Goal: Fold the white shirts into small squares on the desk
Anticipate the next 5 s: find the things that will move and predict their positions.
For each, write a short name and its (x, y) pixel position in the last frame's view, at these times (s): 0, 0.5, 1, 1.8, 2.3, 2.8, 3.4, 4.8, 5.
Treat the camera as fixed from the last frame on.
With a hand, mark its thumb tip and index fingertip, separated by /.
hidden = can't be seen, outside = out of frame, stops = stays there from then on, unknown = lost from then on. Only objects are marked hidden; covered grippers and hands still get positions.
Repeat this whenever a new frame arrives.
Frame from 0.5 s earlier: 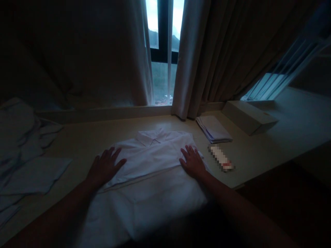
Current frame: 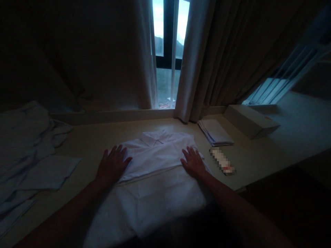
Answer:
white collared shirt: (154, 178) (154, 180) (155, 179) (155, 178) (154, 178) (155, 176) (154, 184) (157, 184) (154, 186)
left hand: (131, 159)/(128, 149) (128, 179)/(126, 165) (129, 174)/(127, 161) unknown

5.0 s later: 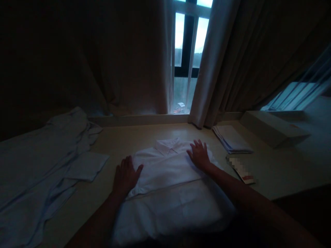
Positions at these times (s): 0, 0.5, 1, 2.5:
white collared shirt: (171, 187) (167, 190) (168, 192) (181, 179)
left hand: (141, 167)/(131, 157) (141, 167)/(131, 159) (141, 167)/(130, 159) (179, 138)/(180, 137)

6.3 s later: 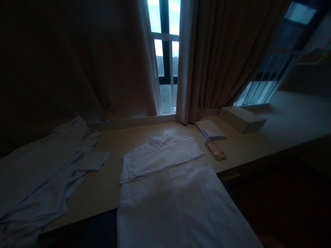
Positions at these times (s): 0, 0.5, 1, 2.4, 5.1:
white collared shirt: (173, 192) (173, 192) (169, 188) (163, 173) (162, 167)

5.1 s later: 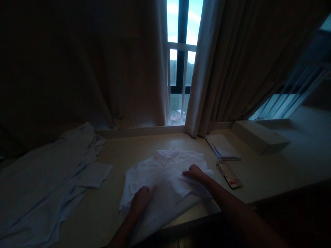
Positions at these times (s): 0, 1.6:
left hand: (156, 185)/(152, 194) (137, 229)/(152, 207)

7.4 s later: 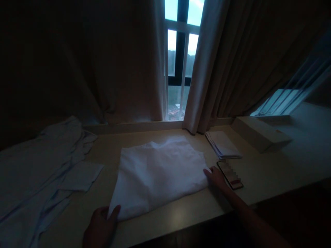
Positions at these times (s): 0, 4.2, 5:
white collared shirt: (160, 174) (163, 183) (162, 177)
right hand: (206, 169)/(209, 172) (196, 153)/(197, 147) (197, 176)/(199, 166)

